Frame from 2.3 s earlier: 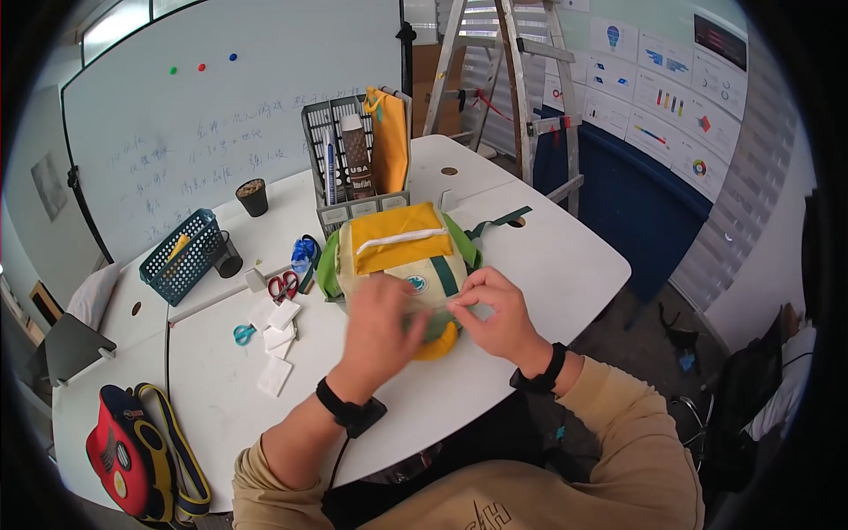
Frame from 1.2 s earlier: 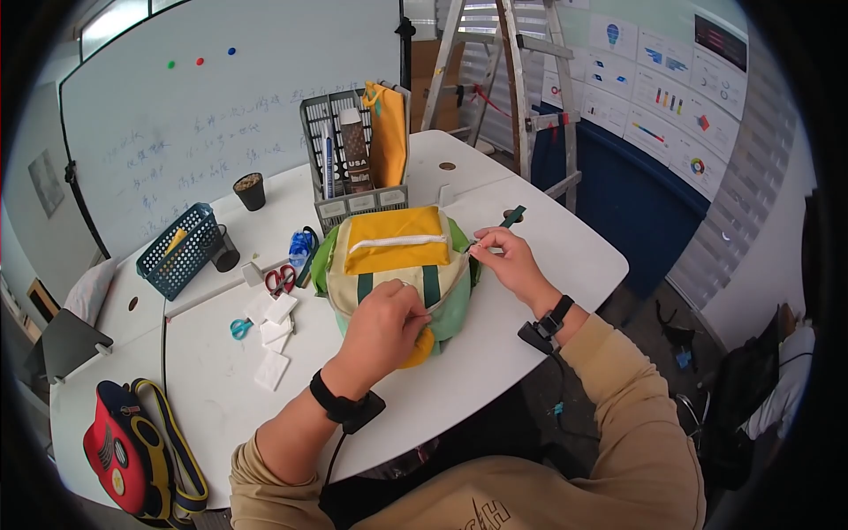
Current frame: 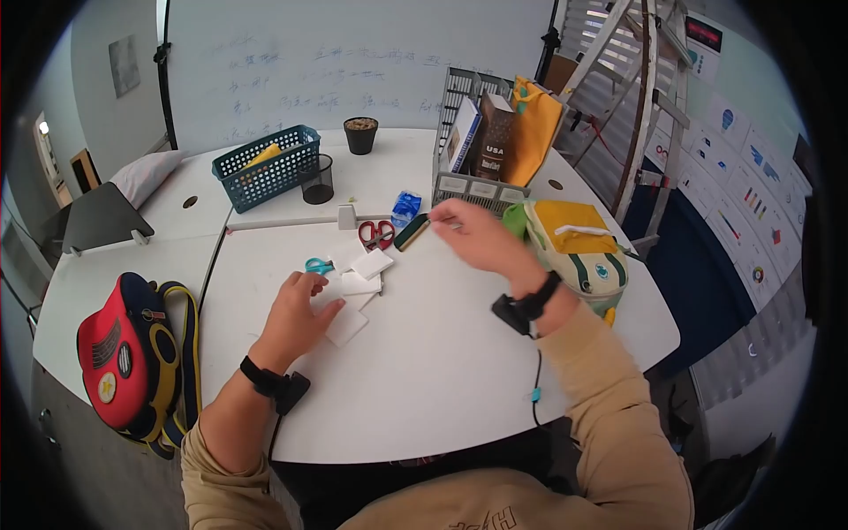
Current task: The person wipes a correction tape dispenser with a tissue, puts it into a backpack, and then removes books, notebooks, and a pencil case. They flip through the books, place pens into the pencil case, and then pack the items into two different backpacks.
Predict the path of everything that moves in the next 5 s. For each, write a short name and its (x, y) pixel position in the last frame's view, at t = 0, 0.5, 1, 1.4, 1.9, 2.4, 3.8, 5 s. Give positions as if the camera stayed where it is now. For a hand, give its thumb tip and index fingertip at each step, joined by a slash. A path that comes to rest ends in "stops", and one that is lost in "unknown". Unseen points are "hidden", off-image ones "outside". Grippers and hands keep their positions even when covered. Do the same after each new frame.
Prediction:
blue plastic tissue packet: (405, 207) (405, 207) (403, 209) (407, 209) (401, 222) (399, 219) (348, 313) (358, 322)
left hand: (336, 303)/(324, 288) (337, 313)/(327, 308) (340, 308)/(330, 298) (338, 307)/(330, 297) (336, 307)/(329, 299) (333, 307)/(327, 296) (341, 313)/(351, 284) (339, 321)/(351, 295)
right hand: (433, 227)/(434, 217) (386, 226)/(387, 213) (402, 213)/(405, 207) (405, 217)/(408, 213) (401, 229)/(404, 222) (404, 221)/(402, 216) (374, 314)/(364, 304) (362, 315)/(368, 317)

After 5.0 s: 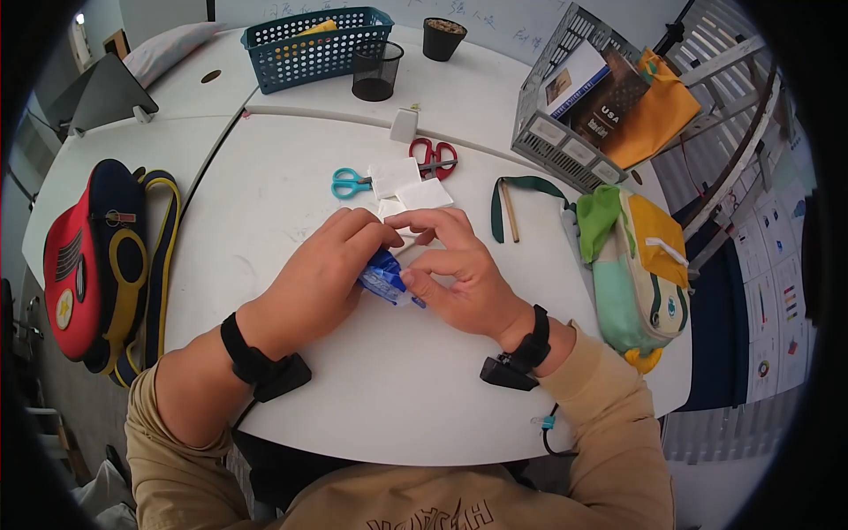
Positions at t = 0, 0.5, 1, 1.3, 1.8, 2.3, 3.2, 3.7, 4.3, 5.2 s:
blue plastic tissue packet: (388, 280) (380, 256) (346, 212) (354, 213) (349, 208) (346, 208) (372, 246) (375, 251) (373, 254) (370, 257)
folded white tissue: hidden hidden (365, 274) (372, 281) (369, 279) (369, 265) (414, 234) (411, 245) (414, 238) (409, 245)
left hand: (363, 274)/(391, 243) (371, 269)/(386, 227) (329, 230)/(347, 192) (352, 242)/(348, 198) (354, 223)/(338, 199) (351, 229)/(341, 203) (371, 273)/(384, 221) (366, 278)/(391, 224) (358, 277)/(385, 223) (361, 281)/(383, 225)
right hand: (402, 281)/(408, 283) (419, 273)/(402, 253) (389, 299)/(372, 253) (396, 296)/(397, 267) (389, 297)/(389, 272) (404, 274)/(403, 263) (436, 230)/(433, 209) (425, 241)/(422, 212) (414, 260)/(415, 247) (416, 269)/(415, 260)

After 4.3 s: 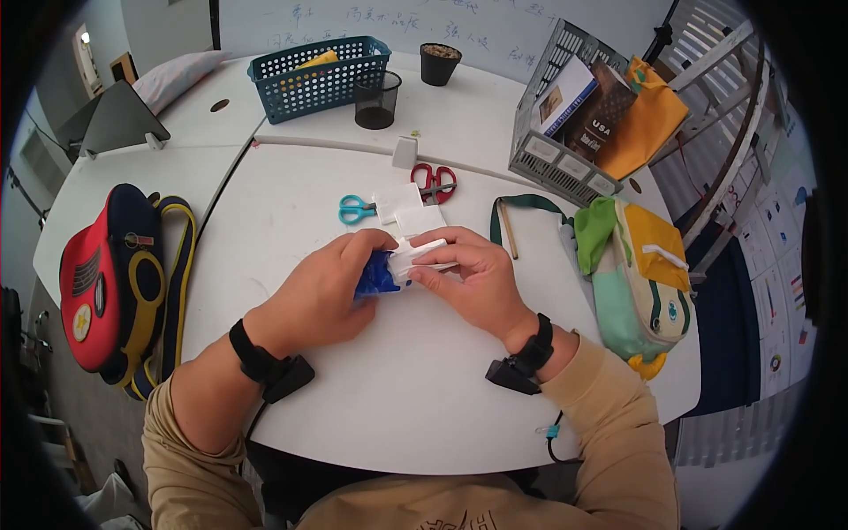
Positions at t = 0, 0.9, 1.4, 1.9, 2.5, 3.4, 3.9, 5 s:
blue plastic tissue packet: (378, 274) (375, 277) (379, 282) (386, 292) (383, 286) (379, 273) (377, 273) (391, 283)
left hand: (365, 296)/(388, 245) (367, 300)/(386, 247) (373, 302)/(393, 253) (381, 317)/(401, 263) (383, 306)/(397, 252) (383, 294)/(389, 243) (385, 294)/(389, 253) (396, 304)/(408, 257)
right hand: (416, 279)/(416, 266) (417, 287)/(416, 278) (414, 290)/(410, 273) (416, 287)/(418, 273) (411, 286)/(415, 263) (418, 266)/(425, 235) (424, 262)/(429, 252) (409, 284)/(407, 255)

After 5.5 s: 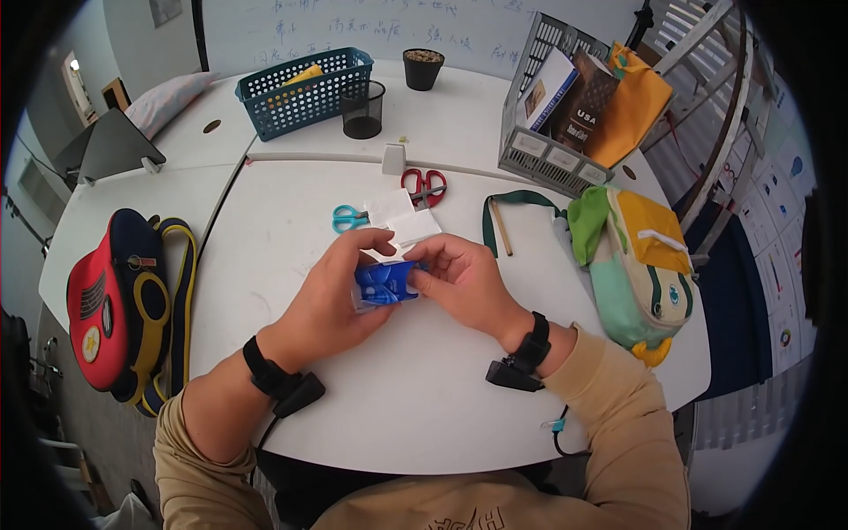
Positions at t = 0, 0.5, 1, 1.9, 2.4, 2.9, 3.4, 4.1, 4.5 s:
blue plastic tissue packet: (386, 284) (401, 255) (413, 266) (421, 272) (423, 272) (424, 276) (418, 268) (396, 255) (391, 272)
left hand: (389, 304)/(389, 240) (388, 275)/(376, 232) (393, 276)/(391, 251) (380, 262)/(391, 262) (384, 268)/(396, 266) (386, 271)/(401, 267) (385, 267)/(396, 252) (385, 270)/(383, 236) (387, 303)/(386, 252)
right hand: (411, 275)/(406, 259) (423, 264)/(423, 237) (420, 279)/(428, 261) (419, 277)/(420, 254) (424, 280)/(419, 255) (418, 280)/(422, 256) (425, 274)/(423, 255) (419, 263)/(425, 242) (419, 260)/(426, 238)

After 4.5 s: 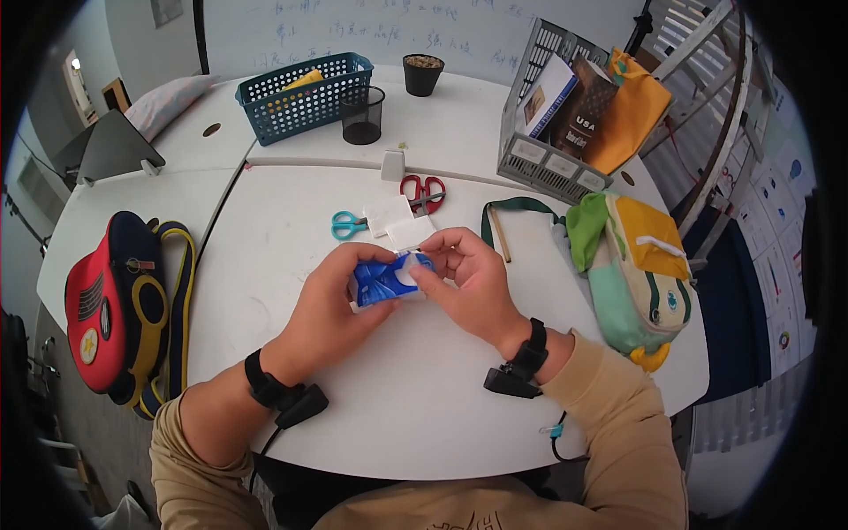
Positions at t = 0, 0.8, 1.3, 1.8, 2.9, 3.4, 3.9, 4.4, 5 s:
blue plastic tissue packet: (390, 278) (363, 256) (373, 288) (367, 288) (372, 295) (378, 302) (377, 311) (382, 317) (363, 313)
folded white tissue: (412, 232) (418, 238) (430, 240) (424, 243) (413, 252) (410, 270) (397, 292) (401, 301) (396, 308)
left hand: (386, 310)/(384, 259) (378, 283)/(354, 231) (376, 317)/(365, 268) (385, 279)/(368, 236) (344, 294)/(371, 266) (350, 307)/(371, 300) (356, 308)/(371, 305) (357, 306)/(372, 296) (360, 340)/(360, 290)
right hand: (418, 267)/(425, 245) (426, 253)/(426, 221) (437, 242)/(442, 221) (438, 240)/(443, 215) (422, 266)/(421, 251) (421, 275)/(419, 266) (412, 303)/(409, 294) (410, 311)/(403, 302) (404, 328)/(392, 307)

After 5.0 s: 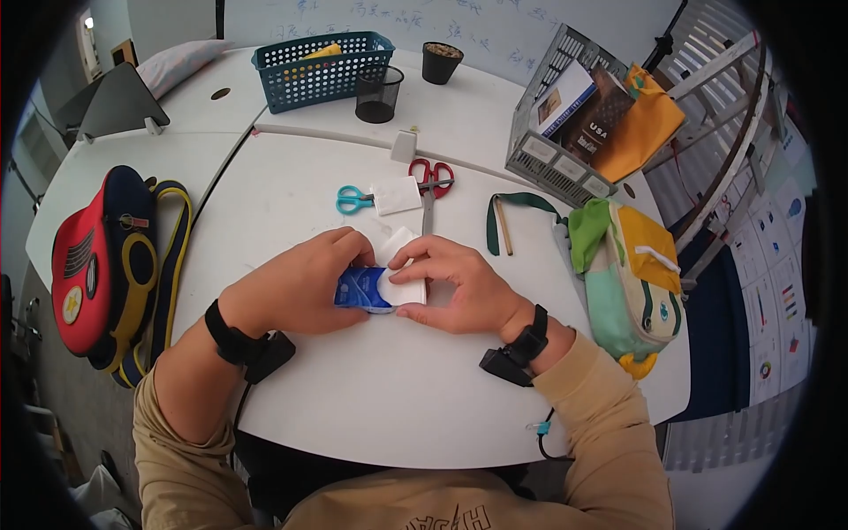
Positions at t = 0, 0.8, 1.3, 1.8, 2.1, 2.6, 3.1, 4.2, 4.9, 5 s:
blue plastic tissue packet: (366, 289) (378, 278) (377, 278) (377, 278) (379, 284) (383, 294) (381, 286) (373, 270) stops
folded white tissue: (399, 242) (399, 242) (399, 242) (399, 242) (399, 242) (413, 240) (435, 236) (424, 238) stops
left hand: (360, 317)/(364, 265) (373, 304)/(374, 252) stops
right hand: (405, 308)/(396, 285) (410, 267)/(419, 262) (408, 275)/(410, 270) (410, 277)/(405, 269) (411, 271)/(408, 263) (418, 252)/(429, 214) (437, 236)/(438, 211) (433, 243)/(425, 220) (421, 251)/(421, 237) (424, 252)/(424, 240)

